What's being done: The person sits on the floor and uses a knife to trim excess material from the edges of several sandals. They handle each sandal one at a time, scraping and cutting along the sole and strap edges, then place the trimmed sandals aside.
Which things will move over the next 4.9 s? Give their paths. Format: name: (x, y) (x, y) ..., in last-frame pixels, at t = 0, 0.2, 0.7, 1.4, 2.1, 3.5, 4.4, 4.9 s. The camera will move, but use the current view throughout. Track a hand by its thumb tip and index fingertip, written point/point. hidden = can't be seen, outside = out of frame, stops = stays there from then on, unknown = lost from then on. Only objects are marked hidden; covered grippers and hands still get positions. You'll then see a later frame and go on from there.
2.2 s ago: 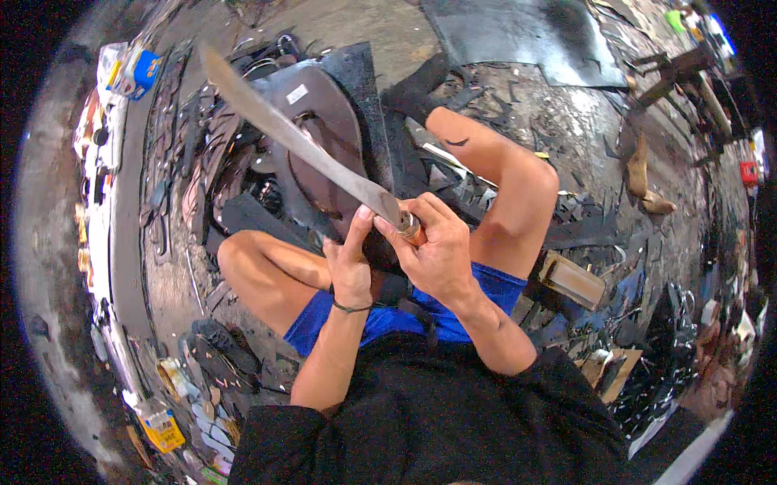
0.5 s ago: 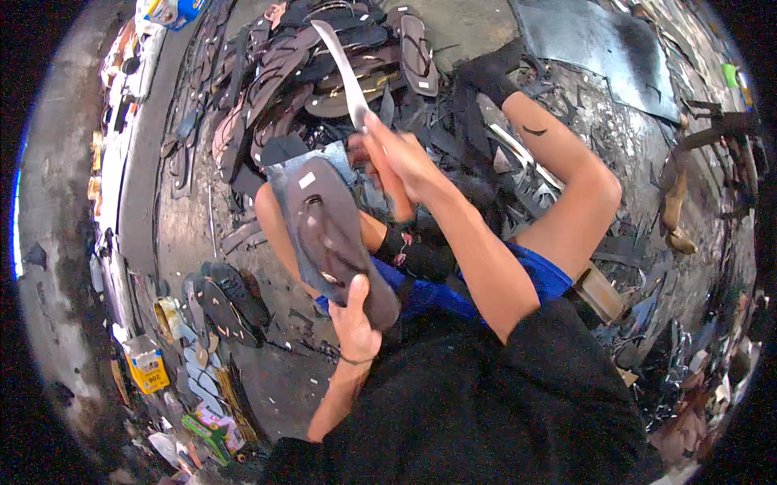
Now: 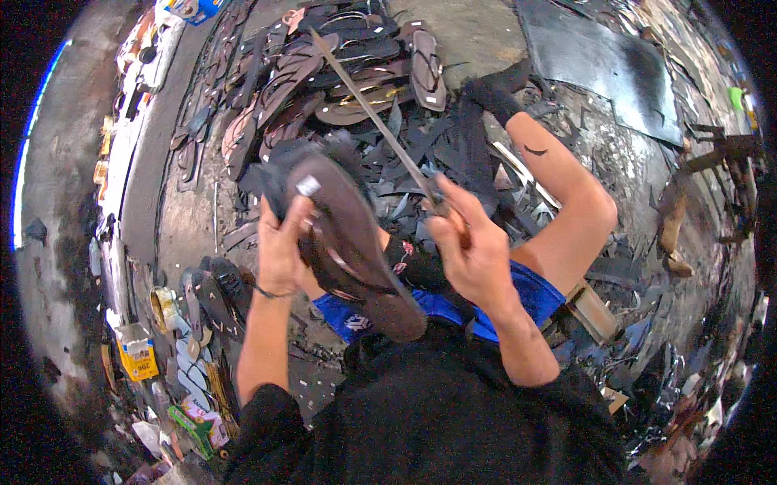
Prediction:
long knife with orange handle: (398, 148) (388, 259) (355, 216) (415, 316) (388, 297) (386, 271) (345, 180) (379, 220)
brown flip-flop sandal: (352, 242) (331, 269) (344, 298) (341, 333) (355, 349) (348, 266) (365, 285) (315, 292)
left hand: (310, 203)/(308, 186) (274, 207)/(281, 193) (297, 234)/(305, 216) (327, 314)/(336, 280) (360, 328)/(367, 276) (354, 266)/(369, 255) (380, 317)/(379, 294) (274, 233)/(301, 227)
right hand: (421, 232)/(432, 200) (443, 304)/(443, 278) (416, 262)/(415, 238) (489, 336)/(484, 316) (429, 301)/(409, 255) (455, 321)/(445, 289) (360, 209)/(355, 201) (447, 274)/(445, 248)

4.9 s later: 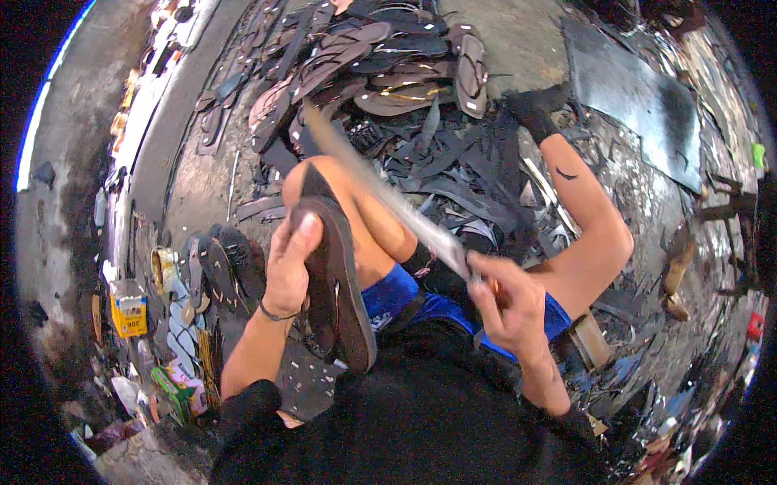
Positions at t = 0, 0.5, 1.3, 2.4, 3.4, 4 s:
long knife with orange handle: (413, 218) (400, 301) (389, 167) (385, 82) (640, 276) (272, 92)
brown flip-flop sandal: (334, 279) (364, 346) (343, 237) (362, 244) (364, 55) (364, 55)
left hand: (305, 214)/(332, 212) (376, 304)/(385, 276) (362, 388)/(381, 340) (364, 259)/(387, 268) (236, 155)/(250, 149) (291, 226)/(279, 225)
right hand: (471, 282)/(473, 256) (478, 332)/(482, 305) (453, 274)/(441, 235) (392, 111)/(374, 123) (630, 272)/(622, 267) (276, 123)/(290, 124)

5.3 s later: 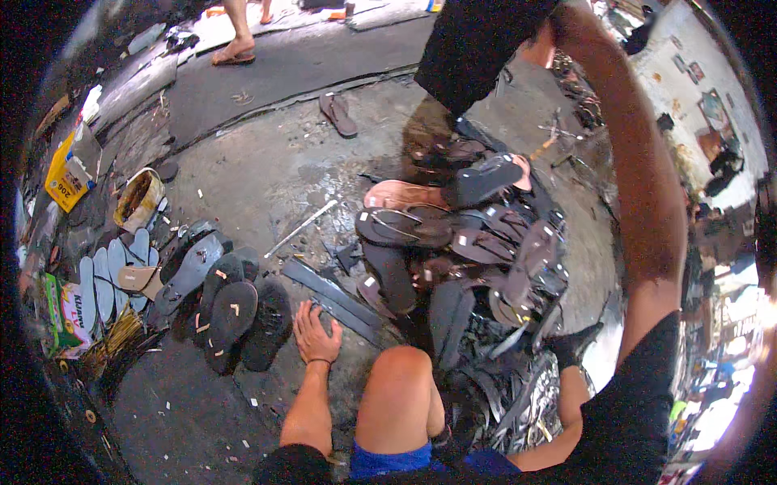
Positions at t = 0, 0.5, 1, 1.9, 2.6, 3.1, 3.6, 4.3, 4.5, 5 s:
long knife with orange handle: (549, 42) (255, 223) (466, 259) (664, 379) (554, 423) (519, 413) (513, 380) (511, 338) (503, 327) (516, 292)
long rubber strip with sandals: (480, 48) (229, 292) (484, 285) (611, 342) (578, 368) (553, 355) (566, 364) (570, 365) (571, 364) (571, 390)
brown flip-flop sandal: hidden hidden (238, 125) (550, 300) (542, 353) (472, 315) (483, 331) (482, 341) (487, 345) (494, 418)
brown flip-flop sandal on rubber backing: hidden hidden hidden (505, 320) (530, 342) (470, 297) (500, 328) (507, 333) (513, 334) (550, 343)
left hand: (341, 322)/(326, 307) (396, 268)/(306, 228) unknown
right hand: outside/(503, 7) (249, 316)/(293, 270) (497, 248)/(465, 241) (661, 364)/(657, 363) (533, 440)/(531, 431) (504, 435)/(504, 426) (493, 411)/(501, 408) (505, 382)/(506, 380) (496, 376)/(497, 369) (511, 327)/(487, 318)

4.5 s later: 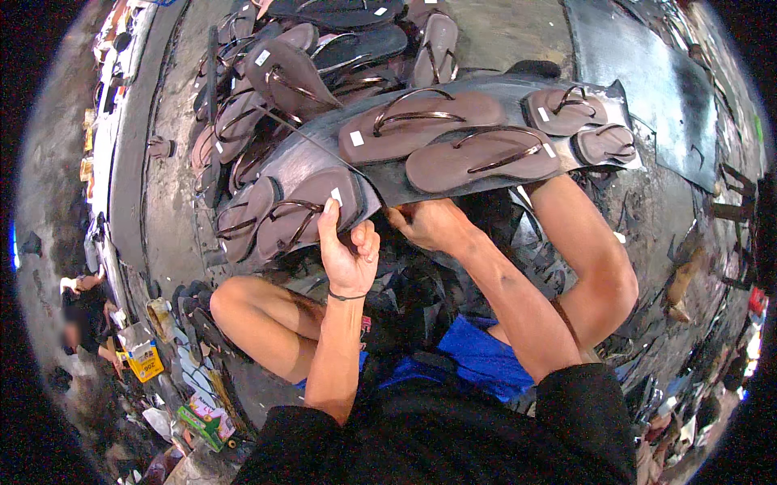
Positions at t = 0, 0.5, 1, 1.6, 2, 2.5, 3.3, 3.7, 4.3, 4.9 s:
long knife with orange handle: (340, 160) (255, 149) (354, 262) (422, 214) (465, 182) (422, 335) (383, 270) (372, 256) (284, 218) (236, 265)
long rubber strip with sandals: (437, 139) (470, 198) stops
brown flip-flop sandal: (308, 212) (291, 332) (351, 369) (360, 355) (333, 316) (341, 333) (334, 333) (335, 327) (330, 331) (314, 374)
brown flip-flop sandal on rubber backing: (246, 218) (227, 212) (319, 229) (366, 215) (328, 175) (320, 188) (307, 201) (311, 205) (308, 213) (297, 221)
left hand: (321, 202)/(344, 226) (320, 383)/(322, 338) (333, 316)/(330, 299) (352, 348)/(343, 320) (324, 329)/(333, 306) (342, 347)/(343, 316) (341, 349)/(340, 320) (341, 346)/(340, 316) (336, 354)/(334, 327) (339, 414)/(313, 370)
right hand: (392, 216)/(393, 204) (291, 181)/(272, 195) (354, 338)/(342, 292) (385, 308)/(395, 274) (436, 251)/(446, 224) (441, 380)/(455, 366) (394, 294)/(392, 276) (382, 267)/(371, 245) (319, 250)/(318, 235) (254, 295)/(265, 302)

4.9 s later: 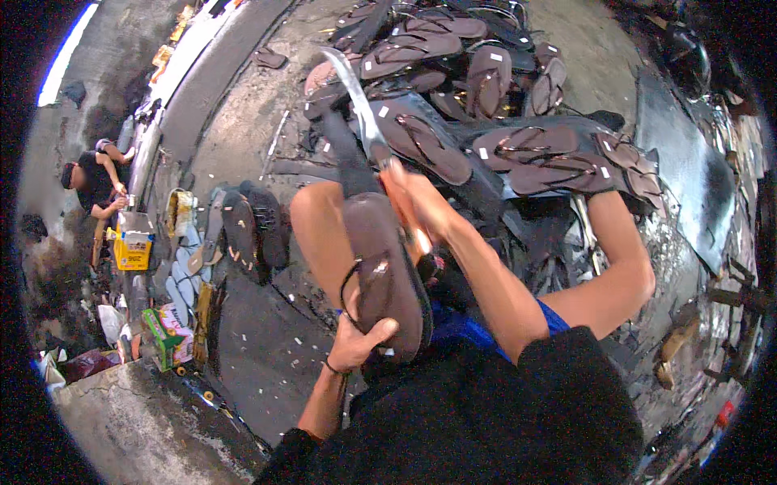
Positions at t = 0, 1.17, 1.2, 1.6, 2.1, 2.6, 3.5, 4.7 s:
long knife with orange handle: (374, 139) (425, 316) (426, 316) (422, 308) (404, 220) (439, 251) (445, 310) (476, 202)
brown flip-flop sandal: (384, 276) (399, 358) (398, 358) (411, 359) (382, 263) (399, 227) (392, 230) (399, 279)
left hand: (395, 325)/(376, 277) (401, 330)/(410, 296) (402, 329)/(411, 295) (430, 328)/(433, 304) (400, 348)/(431, 313) (401, 243)/(417, 218) (374, 246)/(399, 249) (377, 226)/(379, 210)
right hand: (381, 167)/(369, 189) (505, 363)/(511, 332) (505, 361)/(511, 330) (494, 343)/(494, 311) (458, 299)/(479, 268) (479, 324)/(494, 312) (482, 356)/(485, 334) (465, 269)/(482, 241)

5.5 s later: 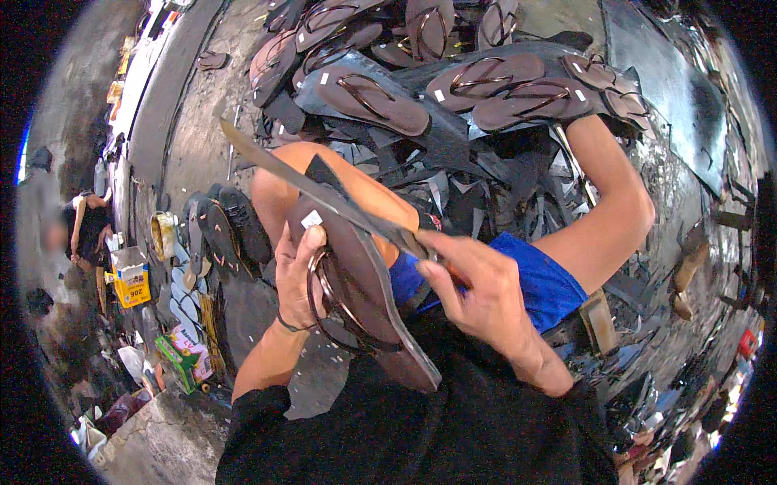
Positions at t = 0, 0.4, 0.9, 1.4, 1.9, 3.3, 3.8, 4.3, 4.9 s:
long knife with orange handle: (364, 221) (399, 219) (395, 288) (505, 159) (455, 260) (331, 135) (506, 160) (532, 124) (556, 116)
brown flip-flop sandal: (358, 291) (296, 270) (360, 315) (279, 226) (352, 198) (346, 242) (345, 5) stops
brown flip-flop sandal on rubber backing: (371, 102) (371, 102) (371, 102) (371, 102) (371, 102) (371, 102) (368, 99) (320, 148) (327, 142)
left hand: (309, 232)/(318, 203) (289, 237)/(291, 189) (379, 325)/(359, 290) (298, 237)/(312, 186) (364, 218)/(382, 193) (341, 281)/(366, 268) (406, 111)/(374, 136) (384, 132)/(391, 118) (384, 124)/(374, 108)
right hand: (425, 262)/(424, 233) (474, 263)/(469, 235) (498, 313)/(489, 280) (517, 202)/(501, 173) (502, 311)/(503, 290) (357, 155)/(363, 142) (507, 186)/(496, 184) (464, 181)/(509, 148) (528, 154)/(529, 161)

